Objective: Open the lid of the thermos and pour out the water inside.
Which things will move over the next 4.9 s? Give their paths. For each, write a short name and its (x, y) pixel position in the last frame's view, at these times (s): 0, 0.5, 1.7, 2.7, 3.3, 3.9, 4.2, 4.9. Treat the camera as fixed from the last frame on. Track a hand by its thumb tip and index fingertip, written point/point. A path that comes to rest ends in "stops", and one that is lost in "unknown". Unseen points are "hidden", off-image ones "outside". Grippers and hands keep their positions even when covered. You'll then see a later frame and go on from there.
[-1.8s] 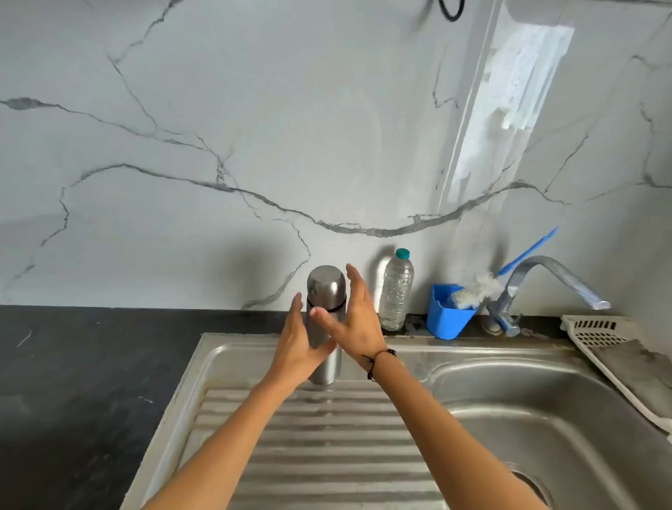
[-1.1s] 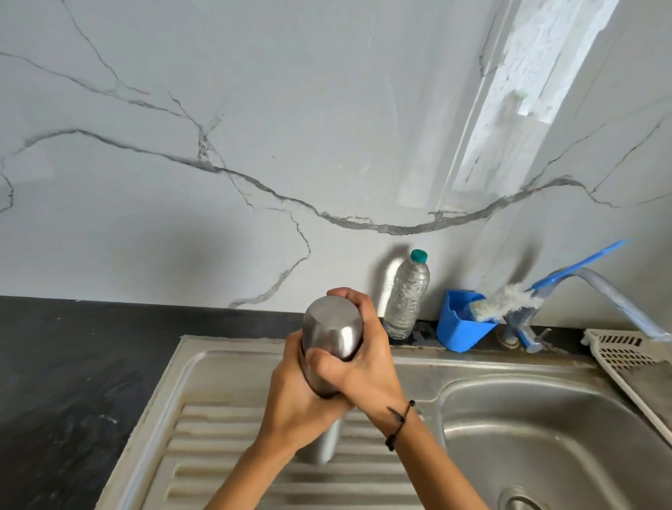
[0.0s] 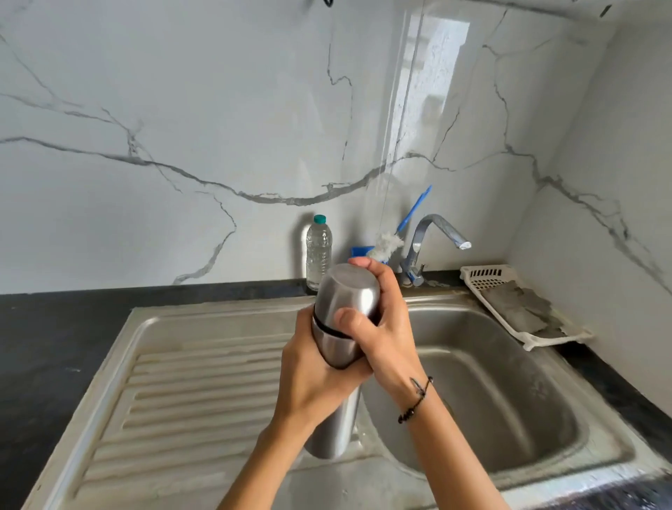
stainless steel thermos body: (336, 384) (390, 402) (354, 400) (303, 427) (330, 430) (328, 445) (329, 447) (336, 456)
steel thermos cup lid: (349, 295) (428, 314) (398, 305) (328, 418) (340, 425) stops
black thermos stopper: hidden hidden hidden (300, 338) (324, 346) (328, 370) (332, 378) (333, 393)
left hand: (377, 361)/(340, 322) (426, 376)/(391, 346) (398, 375)/(360, 330) (335, 398)/(296, 358) (362, 403)/(322, 367) (365, 417)/(317, 387) (366, 424)/(314, 382) (363, 408)/(316, 364)
right hand: (337, 320)/(345, 264) (420, 329)/(392, 268) (380, 309)/(361, 268) (309, 430)/(311, 386) (342, 335)/(333, 324) (298, 402)/(309, 345) (312, 411)/(304, 373) (309, 431)/(315, 363)

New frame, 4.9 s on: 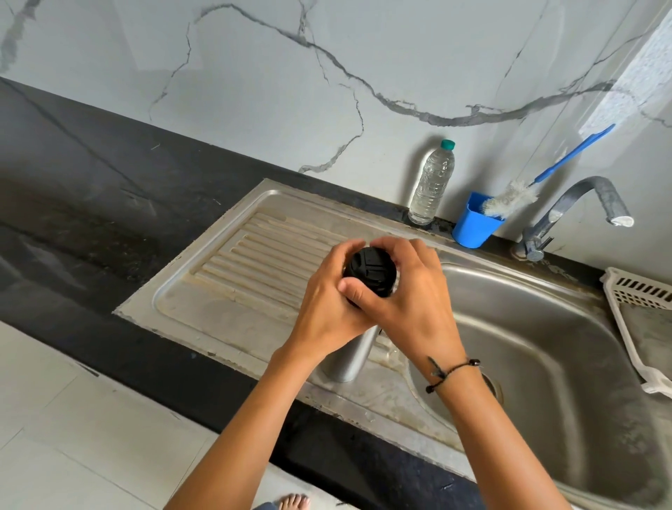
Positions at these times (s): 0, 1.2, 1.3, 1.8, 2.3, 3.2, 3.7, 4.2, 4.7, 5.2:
stainless steel thermos body: (355, 331) (354, 330) (353, 330) (353, 329) (353, 327) (324, 289) (311, 288) (336, 298) (448, 308) (552, 352)
black thermos stopper: (371, 270) (371, 272) (372, 273) (376, 263) (376, 264) hidden hidden hidden (326, 295) (326, 295)
left hand: (393, 303)/(369, 247) (401, 308)/(380, 263) (400, 304)/(383, 259) (393, 303)/(381, 270) (397, 302)/(381, 259) (350, 259)/(337, 238) (336, 259)/(321, 238) (369, 266)/(358, 243) (510, 283)/(491, 238) (558, 434)/(554, 299)
right hand: (336, 284)/(366, 242) (357, 290)/(346, 254) (384, 296)/(334, 271) (389, 286)/(345, 277) (356, 290)/(343, 255) (327, 293)/(319, 267) (318, 312)/(313, 280) (345, 342)/(338, 274) (415, 320)/(457, 290) (529, 350)/(556, 322)

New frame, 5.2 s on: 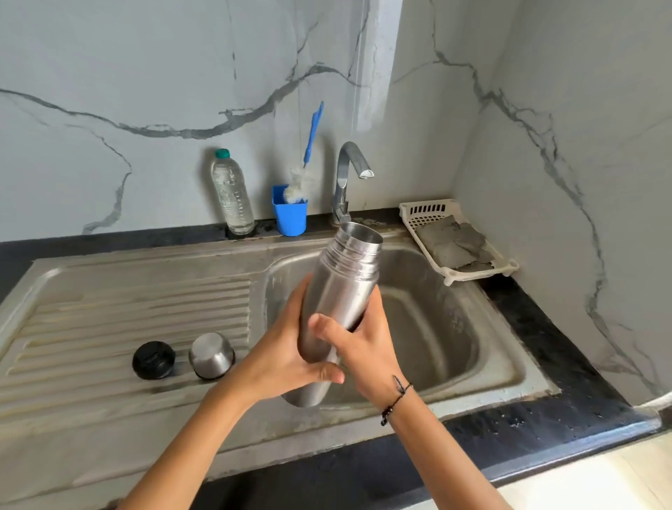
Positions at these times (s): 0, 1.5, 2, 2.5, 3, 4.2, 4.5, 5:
left hand: (359, 379)/(321, 268) (339, 339)/(335, 283) (338, 341)/(338, 287) (338, 342)/(338, 287) (339, 339)/(336, 282) stops
right hand: (310, 325)/(334, 284) (419, 364)/(425, 378) (418, 364)/(431, 383) (419, 364)/(434, 382) (418, 366)/(432, 383) (416, 367)/(428, 384) (416, 367)/(429, 384) (415, 368)/(423, 382)

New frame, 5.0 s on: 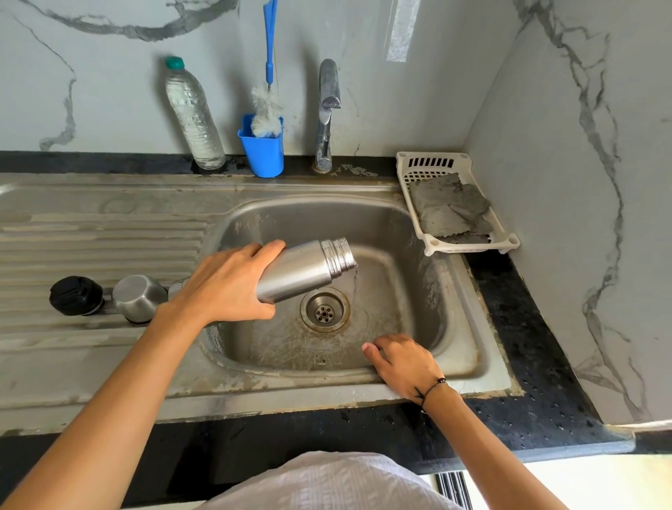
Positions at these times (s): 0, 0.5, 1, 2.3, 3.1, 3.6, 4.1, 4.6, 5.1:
stainless steel thermos body: (269, 280) (268, 279) (265, 281) (263, 284) (263, 285) (264, 287) (263, 289) (261, 290) (260, 294)
left hand: (276, 300)/(285, 232) (277, 299)/(286, 231) (273, 301)/(281, 232) (270, 305)/(282, 239) (269, 307)/(281, 241) (269, 309)/(282, 248) (268, 313)/(281, 252) stops

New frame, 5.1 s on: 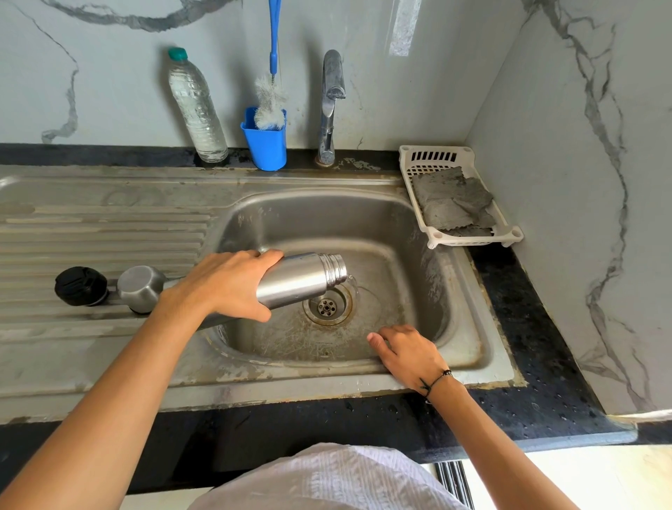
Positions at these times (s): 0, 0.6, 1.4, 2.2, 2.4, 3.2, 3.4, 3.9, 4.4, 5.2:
stainless steel thermos body: (265, 285) (264, 284) (264, 288) (261, 293) (262, 296) (258, 301) (259, 301) (257, 290) (200, 305) outside
left hand: (269, 306)/(284, 248) (267, 306)/(282, 251) (269, 309)/(283, 252) (264, 315)/(276, 266) (265, 318)/(278, 269) (259, 327)/(273, 276) (260, 326)/(276, 274) (268, 312)/(269, 239) (230, 332)/(184, 254) (6, 320)/outside
right hand: (369, 333)/(381, 351) (369, 332)/(382, 351) (370, 332)/(380, 349) (369, 333)/(382, 351) (370, 332)/(382, 349) (370, 332)/(384, 353) (370, 332)/(383, 352) (368, 335)/(383, 356) (369, 340)/(383, 364) (345, 327)/(359, 345)

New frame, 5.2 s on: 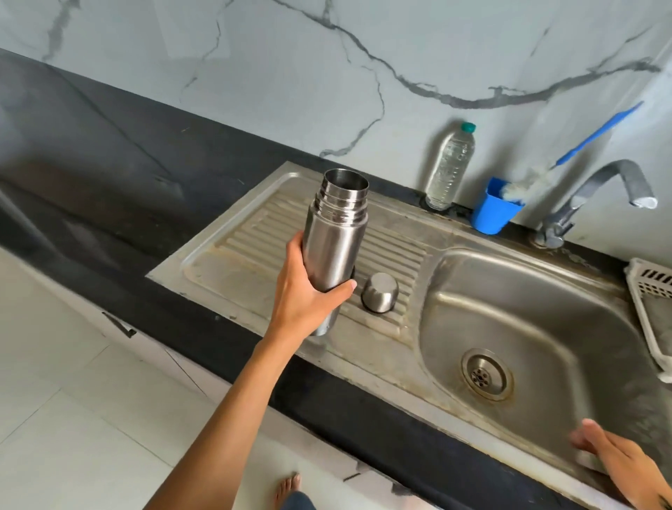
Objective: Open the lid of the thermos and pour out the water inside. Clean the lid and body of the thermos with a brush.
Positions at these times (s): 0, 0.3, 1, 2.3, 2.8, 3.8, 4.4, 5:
stainless steel thermos body: (332, 250) (300, 243) (298, 247) (297, 254) stops
steel thermos cup lid: (380, 292) (380, 292) (380, 292) (380, 292) (380, 292) (380, 292) (383, 289) (404, 283)
blue bottle brush with white bristles: (541, 176) (541, 176) (541, 176) (541, 176) (544, 174) (633, 134) (546, 343) (522, 310)
left hand: (353, 284)/(311, 231) (321, 277)/(281, 223) (322, 278)/(283, 232) (511, 283)/(525, 267) (518, 270)/(528, 258) (503, 282)/(519, 272) (397, 296)/(384, 271) (425, 273)/(401, 262)
right hand: (589, 419)/(567, 442) (509, 366)/(492, 378) (451, 311)/(433, 327) (515, 250)/(511, 242) (567, 160)/(563, 159) (669, 121)/(660, 133) (584, 355)/(582, 368) (558, 325)/(558, 341)

